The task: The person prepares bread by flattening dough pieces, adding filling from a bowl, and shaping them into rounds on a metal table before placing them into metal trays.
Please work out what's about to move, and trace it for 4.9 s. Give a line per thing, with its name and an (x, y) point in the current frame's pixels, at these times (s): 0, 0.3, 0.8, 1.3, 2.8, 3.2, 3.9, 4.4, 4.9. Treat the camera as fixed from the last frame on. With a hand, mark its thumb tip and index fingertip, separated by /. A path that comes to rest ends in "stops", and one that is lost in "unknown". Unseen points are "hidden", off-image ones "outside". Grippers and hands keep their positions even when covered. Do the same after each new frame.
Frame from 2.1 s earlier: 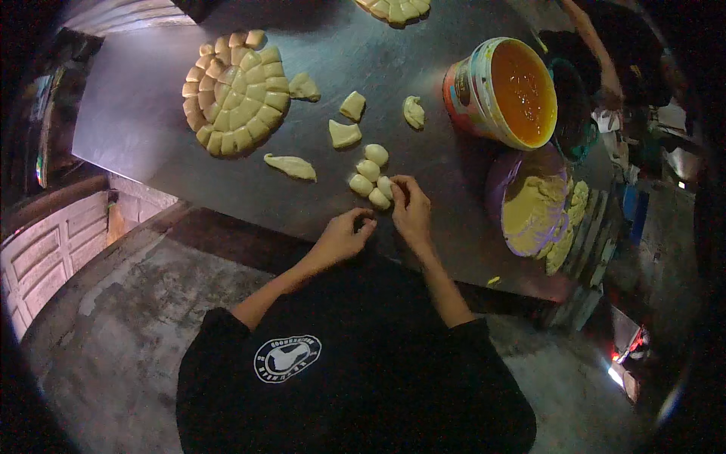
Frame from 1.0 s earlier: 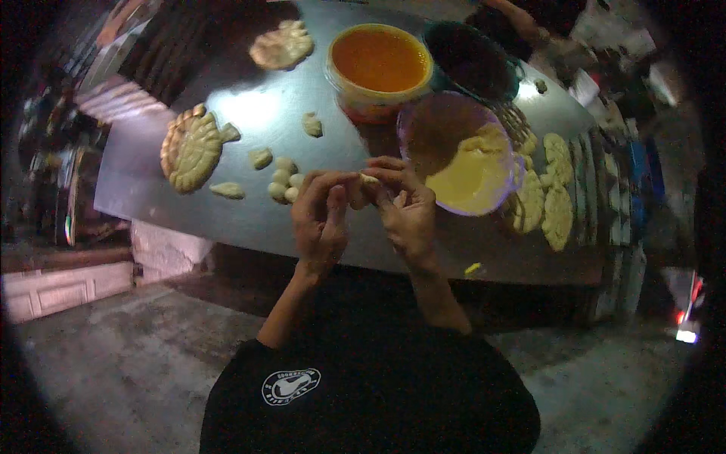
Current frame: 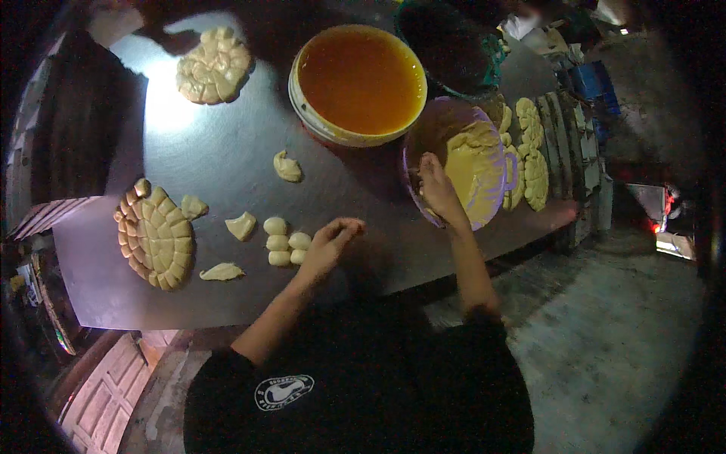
squarish dough piece: (424, 182) (401, 204) (414, 244) (444, 297) (295, 225) stops
lumpy dough piece: (287, 167) (287, 167) (287, 167) (287, 167) (287, 167) (277, 202) (377, 109) (439, 62) (441, 76)
left hand: (356, 227)/(363, 227) (371, 202)/(396, 206) (422, 273)/(417, 236) (439, 288)/(438, 277) (255, 261)/(255, 252) (276, 277)/(270, 267) (482, 346)/(493, 293) (396, 193)/(396, 175) (383, 173)/(392, 165)
right hand: (423, 159)/(419, 157) (423, 201)/(422, 177) (426, 260)/(429, 242) (460, 309)/(463, 311) (308, 200)/(302, 189) (284, 207)/(288, 196) (478, 302)/(460, 235) (441, 55)/(434, 47) (444, 57)/(437, 62)

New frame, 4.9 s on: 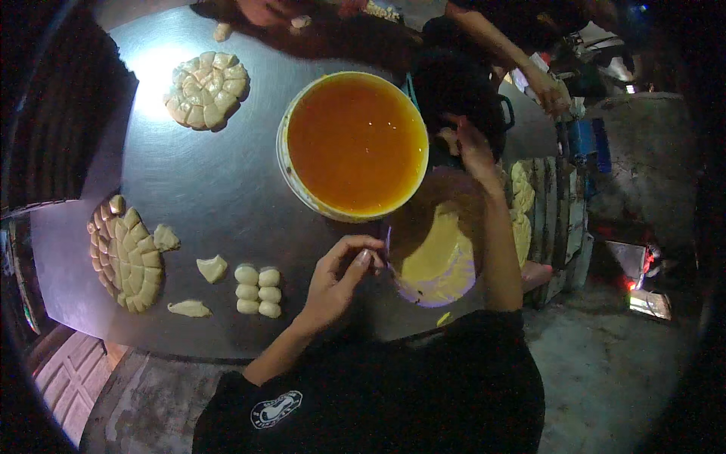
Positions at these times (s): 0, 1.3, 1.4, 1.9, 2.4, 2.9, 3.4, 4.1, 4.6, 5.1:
lumpy dough piece: (449, 140) (425, 400) (420, 407) (304, 400) (290, 343) (286, 312) stops
wedge-shaped dough piece: (211, 268) (211, 268) (211, 268) (211, 268) (211, 268) (211, 268) (230, 318) (421, 404) (437, 114) (446, 147)
left hand: (368, 254)/(379, 244) (415, 385)/(418, 362) (411, 385)/(411, 369) (304, 380)/(308, 362) (271, 338)/(276, 324) (254, 338)/(244, 316) (231, 347)/(214, 334) (423, 418)/(444, 374) (346, 259)/(354, 251) (357, 256)/(364, 239)
right hand: (457, 121)/(448, 121) (427, 396)/(429, 406) (423, 406)/(425, 412) (321, 418)/(304, 398) (286, 347)/(296, 327) (278, 294)/(280, 280) (238, 322)/(237, 306) (424, 394)/(443, 344) (433, 104)/(433, 111) (459, 132)/(448, 125)

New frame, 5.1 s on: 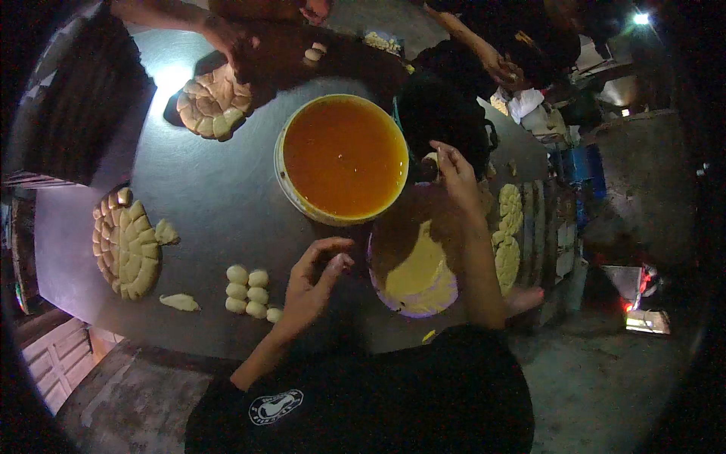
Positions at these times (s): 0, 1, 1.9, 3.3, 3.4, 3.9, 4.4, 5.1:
wedge-shaped dough piece: (429, 166) (406, 387) (232, 362) hidden hidden hidden (278, 300) (278, 300)
triangular dough piece: (166, 233) (166, 233) (166, 233) (158, 232) (155, 238) (364, 369) (424, 326) (421, 306)
left hand: (339, 255)/(347, 241) (403, 392)/(406, 364) (227, 342)/(235, 317) (157, 332)/(164, 320) (161, 336)/(166, 323) (340, 382)/(334, 340) (420, 334)/(421, 285) (337, 247)/(344, 243)
right hand: (440, 151)/(432, 147) (409, 396)/(414, 402) (235, 386)/(200, 359) (161, 238)/(163, 222) (158, 244)/(161, 228) (350, 354)/(355, 329) (448, 322)/(437, 255) (423, 135)/(420, 133)

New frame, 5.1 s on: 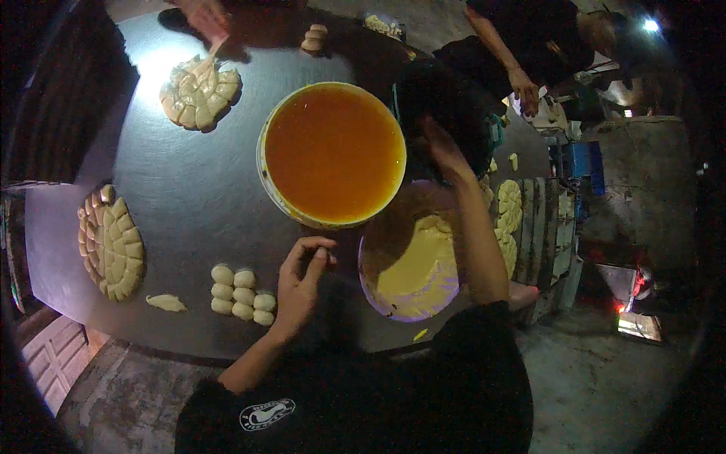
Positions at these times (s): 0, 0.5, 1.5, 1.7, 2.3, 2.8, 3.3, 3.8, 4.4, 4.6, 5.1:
cluster of dough balls: (238, 294) (238, 294) (238, 294) (238, 294) (238, 294) (259, 291) (254, 288) (248, 278) (101, 285) hidden hidden
triangular dough piece: (409, 321) (412, 310) (371, 413) (324, 422) (191, 354) (285, 285) (264, 281) hidden hidden hidden hidden
left hand: (324, 250)/(331, 244) (364, 292)/(385, 285) (361, 392)/(363, 368) (319, 419)/(324, 387) (200, 335)/(216, 331) (243, 267)/(246, 257) (231, 256)/(234, 252) (242, 288)/(239, 255) (59, 241)/(72, 229) (16, 258)/(28, 244) unknown
right hand: (421, 125)/(417, 123) (433, 311)/(426, 279) (375, 416)/(376, 419) (335, 409)/(330, 415) (202, 355)/(191, 329) (288, 285)/(296, 276) (252, 289)/(258, 260) (242, 301)/(232, 278) (98, 255)/(100, 257) unknown

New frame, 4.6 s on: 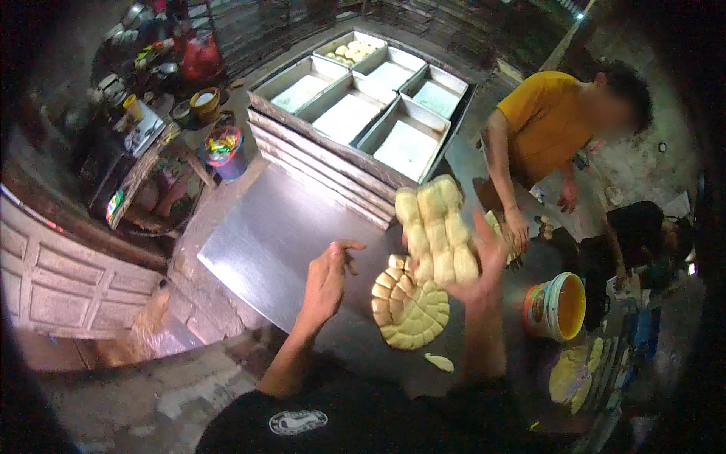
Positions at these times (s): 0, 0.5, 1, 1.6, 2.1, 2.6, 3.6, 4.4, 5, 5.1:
cluster of dough balls: (437, 233) (399, 149) (406, 139) (397, 138) (404, 140) stops
elongated dough piece: (439, 362) (439, 362) (439, 362) (439, 362) (439, 362) (440, 358) (538, 403) (555, 337) (567, 328) (558, 342)
left hand: (339, 243)/(361, 248) (325, 191)/(330, 185) (420, 167)/(413, 162) (413, 182)/(401, 173) (389, 222)/(400, 204) (406, 353)/(409, 348) (528, 395)/(529, 390) (534, 357)/(528, 324) (527, 339)/(528, 340) (537, 337)/(538, 342)
right hand: (477, 223)/(436, 211) (418, 129)/(422, 128) (416, 140)/(400, 130) (405, 155)/(392, 143) (463, 174)/(453, 148) (441, 364)/(454, 353) (527, 403)/(536, 394) (558, 340)/(564, 325) (572, 328)/(573, 315) (569, 341)/(573, 325)

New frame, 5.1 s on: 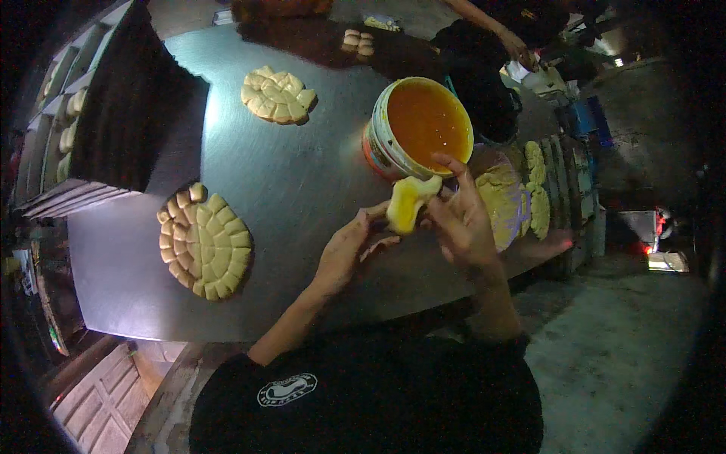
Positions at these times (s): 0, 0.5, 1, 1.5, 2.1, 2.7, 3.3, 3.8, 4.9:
elongated dough piece: (408, 202) (487, 271) (503, 304) (472, 323) (334, 274) (319, 277) stops
small cut dough piece: (216, 202) (216, 202) (216, 202) (216, 202) (216, 202) (211, 201) (447, 325) (477, 335) (413, 206)
left hand: (365, 208)/(389, 207) (482, 297)/(480, 260) (498, 299)/(496, 283) (462, 323)/(460, 302) (311, 267)/(305, 250) (278, 305)/(277, 287) (425, 310)/(418, 291) (472, 354)/(478, 309) (381, 207)/(403, 208)
right hand: (434, 193)/(434, 159) (477, 296)/(499, 265) (507, 323)/(517, 320) (472, 341)/(485, 325) (332, 280)/(332, 260) (210, 208)/(218, 193) (442, 325)/(443, 302) (469, 314)/(467, 260) (435, 199)/(434, 161)

